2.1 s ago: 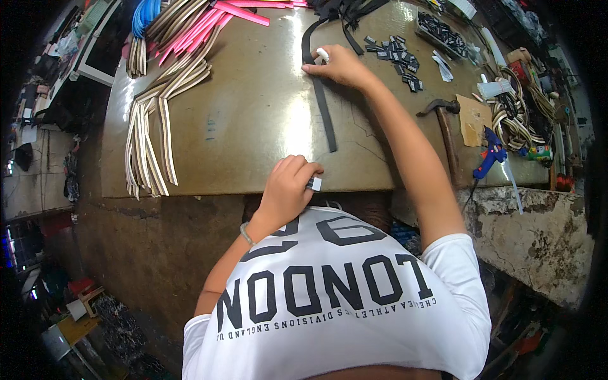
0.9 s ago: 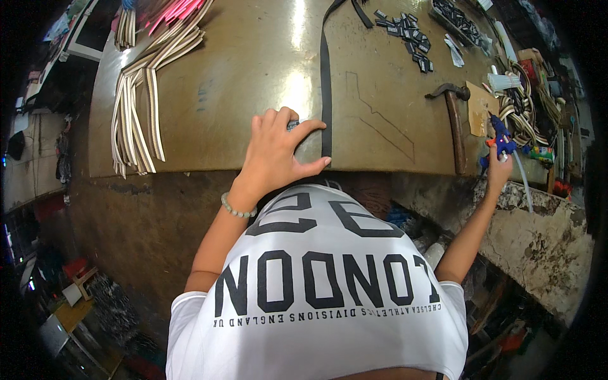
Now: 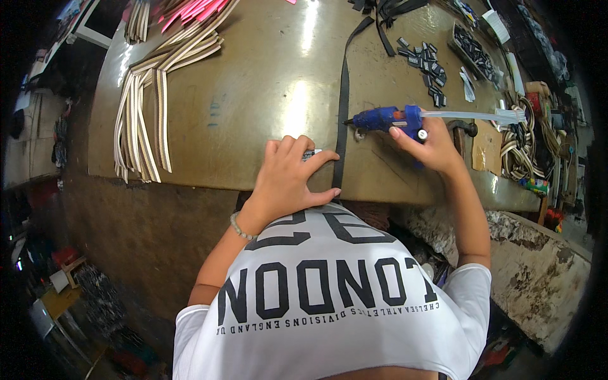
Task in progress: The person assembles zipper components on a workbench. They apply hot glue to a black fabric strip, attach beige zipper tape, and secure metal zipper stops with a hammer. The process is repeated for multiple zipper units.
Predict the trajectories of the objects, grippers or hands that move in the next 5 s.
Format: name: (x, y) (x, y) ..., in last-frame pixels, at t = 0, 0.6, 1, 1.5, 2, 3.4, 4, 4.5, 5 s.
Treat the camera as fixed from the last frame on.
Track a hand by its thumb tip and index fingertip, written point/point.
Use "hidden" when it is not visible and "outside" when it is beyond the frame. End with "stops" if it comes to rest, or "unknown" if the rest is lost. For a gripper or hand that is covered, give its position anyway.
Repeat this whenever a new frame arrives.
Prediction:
black fabric strip: (344, 106) (339, 104) (353, 120) stops
blue hot glue gun: (391, 120) (451, 113) (499, 169) (507, 193) (507, 193) (496, 171) (453, 122) (393, 101) (394, 154)
V-shaped beige and brown striped tape: hidden hidden (159, 71) (158, 77) (369, 106) (342, 113) stops
small white tube: (422, 136) (460, 146) (490, 193) (474, 161) (443, 148) (493, 196) (477, 157) (422, 120) (423, 165)
grey and white printed label: (312, 154) (303, 153) (303, 145) (305, 133) (307, 112) (322, 114) hidden hidden hidden
left hand: (333, 192)/(334, 159) (333, 188)/(332, 152) (166, 79)/(152, 83) (166, 78)/(147, 83) (352, 105)/(335, 92) (328, 113)/(332, 103) (317, 128)/(326, 116) stops
right hand: (391, 135)/(394, 125) (439, 129)/(453, 115) (482, 178)/(483, 192) (448, 135)/(447, 118) (388, 127)/(392, 106) (490, 176)/(501, 183) (464, 139)/(460, 127) (393, 115)/(394, 109) (403, 157)/(400, 146)

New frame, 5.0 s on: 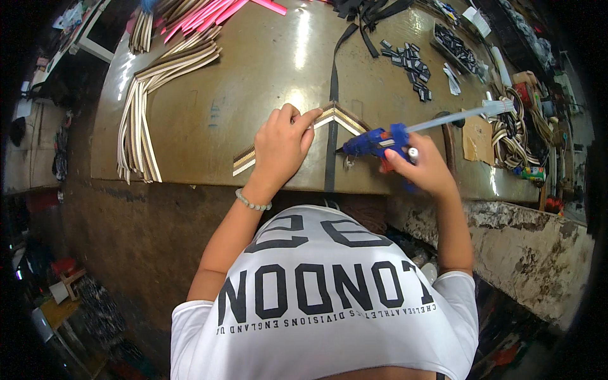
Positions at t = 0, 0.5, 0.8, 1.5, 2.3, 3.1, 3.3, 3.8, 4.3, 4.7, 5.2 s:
black fabric strip: (333, 97) (333, 97) (333, 97) (333, 97) (327, 110) (330, 94) (330, 92) (329, 95) stops
blue hot glue gun: (382, 142) (489, 155) stops
V-shaped beige and brown striped tape: (333, 112) (332, 111) (333, 112) (335, 111) (327, 127) (332, 131) stops
claw hammer with wooden handle: (449, 142) (449, 142) (449, 142) (449, 142) (449, 142) (449, 142) (449, 142) (449, 142) (449, 142) (448, 137) (393, 126)
small white tube: (412, 154) (485, 175) (424, 84) (354, 163) (335, 215) (350, 111) (346, 112) (353, 131) (339, 168) (457, 152) (415, 154)
grey and white printed label: hidden (307, 124) (305, 124) (311, 133) (299, 125) (307, 134) (308, 135) (317, 139) (310, 137) (306, 145) (298, 142)
small black folded tag: hidden hidden hidden (343, 142) (322, 129) stops
left hand: (309, 127)/(318, 114) (308, 125)/(314, 113) (307, 123)/(312, 111) (338, 132)/(335, 129) (316, 122)/(311, 110) (320, 133)/(318, 126) (322, 133)/(318, 127) (326, 136)/(328, 118) (315, 137)/(319, 123) (309, 139)/(311, 126) (296, 143)/(301, 127)
right hand: (392, 147)/(389, 138) (480, 158)/(482, 173) (415, 82)/(424, 86) (353, 154)/(353, 132) (335, 203)/(325, 187) (332, 118)/(333, 113) (331, 118)/(331, 111) (348, 126)/(341, 106) (346, 161)/(330, 137) (442, 138)/(455, 133) (392, 147)/(397, 141)

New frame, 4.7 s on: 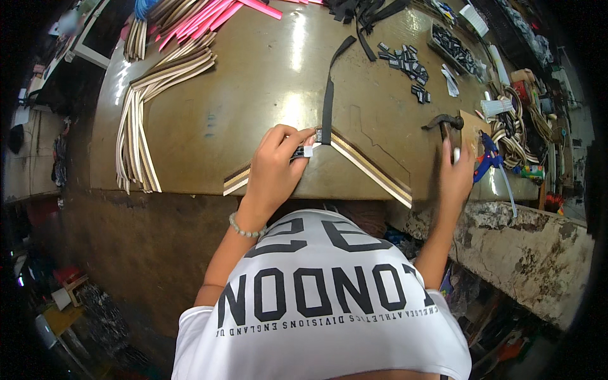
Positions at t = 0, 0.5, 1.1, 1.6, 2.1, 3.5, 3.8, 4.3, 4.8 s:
black fabric strip: (328, 104) (329, 103) (326, 100) (361, 85) (346, 101) (329, 168) (323, 149) (314, 133) (316, 135)
V-shaped beige and brown striped tape: (330, 137) (329, 137) (320, 134) (323, 101) (341, 139) (334, 140) (328, 126) (318, 108) (320, 111)
claw hammer with wooden handle: (447, 139) (391, 130) (349, 161) (450, 141) (451, 159) stops
small white tube: (456, 155) (413, 158) (367, 192) (444, 159) (375, 128) (347, 214) hidden hidden hidden
grey and white printed label: (304, 152) (296, 149) (301, 148) (307, 141) (314, 133) (324, 143) (319, 130) (308, 115) (307, 121)
left hand: (308, 147)/(309, 133) (294, 150)/(299, 134) (302, 156)/(301, 135) (306, 120)/(307, 124) (334, 131)/(321, 127) (317, 146)/(332, 130) (316, 133)/(325, 118) (305, 122)/(314, 101) (305, 126)/(313, 105)
right hand: (441, 141)/(453, 136) (390, 153)/(396, 146) (353, 176)/(364, 160) (420, 141)/(424, 132) (339, 129)/(341, 135) (336, 209)/(332, 198) (357, 329)/(361, 313) (380, 349)/(378, 334) (442, 221)/(442, 194)

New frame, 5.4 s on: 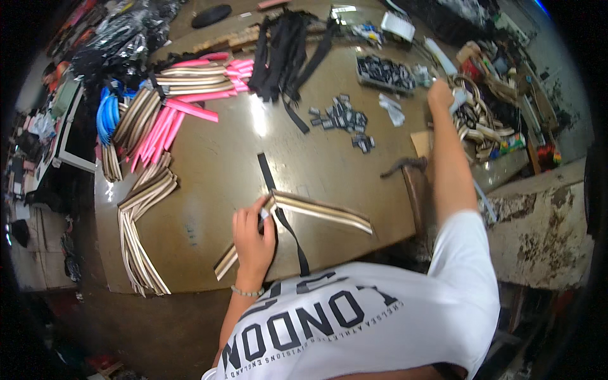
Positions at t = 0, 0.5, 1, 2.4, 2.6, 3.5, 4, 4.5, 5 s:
blue hot glue gun: (455, 169) (455, 169) (455, 169) (455, 169) (455, 169) (312, 172) (321, 213) (456, 176) (456, 178)
V-shaped beige and brown striped tape: (275, 199) (273, 201) (273, 201) (275, 199) (276, 197) (283, 197) (284, 198) (286, 209) (286, 207)
small white tube: hidden (314, 296) (309, 284) (426, 96) (409, 98) stops
grey and white printed label: (264, 214) (293, 292) (261, 283) (255, 228) hidden hidden hidden (278, 242) (294, 243)
left hand: (264, 218)/(262, 200) (315, 295)/(316, 271) (291, 274)/(274, 269) (260, 222)/(259, 209) (266, 222)/(268, 209) (272, 223)/(277, 201) (271, 224)/(277, 202) (284, 246)/(273, 210) (282, 249)/(285, 237)
right hand: (434, 85)/(437, 84) (301, 293)/(295, 280) (303, 287)/(293, 261) (407, 91)/(424, 91) (429, 168)/(441, 179) (309, 179)/(321, 157) (324, 214)/(334, 193) (431, 199)/(444, 200) (306, 241)/(302, 234)

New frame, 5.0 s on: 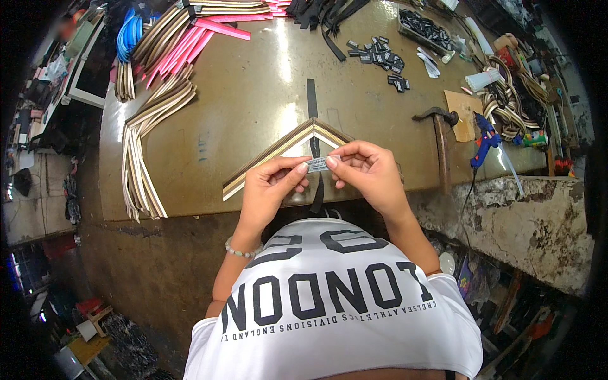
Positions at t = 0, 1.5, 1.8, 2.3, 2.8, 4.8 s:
black fabric strip: (314, 144) (314, 144) (314, 144) (314, 144) (314, 144) (311, 113)
grey and white printed label: (317, 164) (322, 156) (319, 142) (315, 131) (314, 129) (325, 132)
left hand: (303, 169)/(307, 158) (315, 157)/(316, 151) (311, 143)/(309, 146) (308, 128)/(296, 123) (302, 153)/(295, 136) (310, 134)/(302, 129)
right hand: (333, 161)/(328, 155) (329, 158)/(325, 153) (326, 144)/(324, 145) (318, 132)/(330, 136) (318, 132)/(329, 136) (312, 100)/(307, 97)

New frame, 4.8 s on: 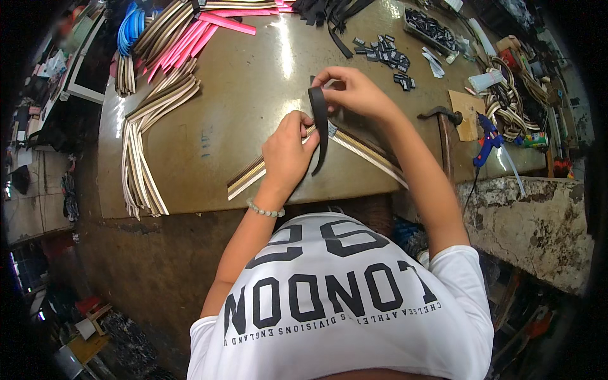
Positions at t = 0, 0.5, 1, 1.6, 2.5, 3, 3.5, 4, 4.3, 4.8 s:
black fabric strip: (319, 109) (331, 144) (331, 144) (331, 144) (331, 144) (331, 144) (323, 112) (313, 101) (315, 98) (314, 95)
V-shaped beige and brown striped tape: (328, 130) (320, 121) (320, 122) (319, 122) (318, 121) (317, 120) (330, 132) (318, 139) (316, 142) (302, 141)
claw hammer with wooden handle: (446, 141) (446, 141) (446, 141) (446, 141) (446, 141) (446, 141) (446, 141) (446, 141) (446, 126) (337, 157)
left hand: (316, 131)/(308, 126) (317, 135)/(312, 129) (315, 135)/(309, 130) (310, 141)/(305, 134) (309, 150)/(309, 129) (312, 132)/(305, 127) (315, 131)/(305, 129) (314, 143)/(315, 126) (299, 140)/(306, 125) (281, 136)/(288, 125)
right hand: (319, 96)/(314, 93) (331, 129)/(336, 124) (329, 128)/(336, 125) (327, 126)/(335, 123) (327, 128)/(335, 125) (328, 129)/(335, 124) (321, 101)/(312, 89) (375, 76)/(387, 57) (441, 134)/(439, 140) (341, 161)/(354, 160)

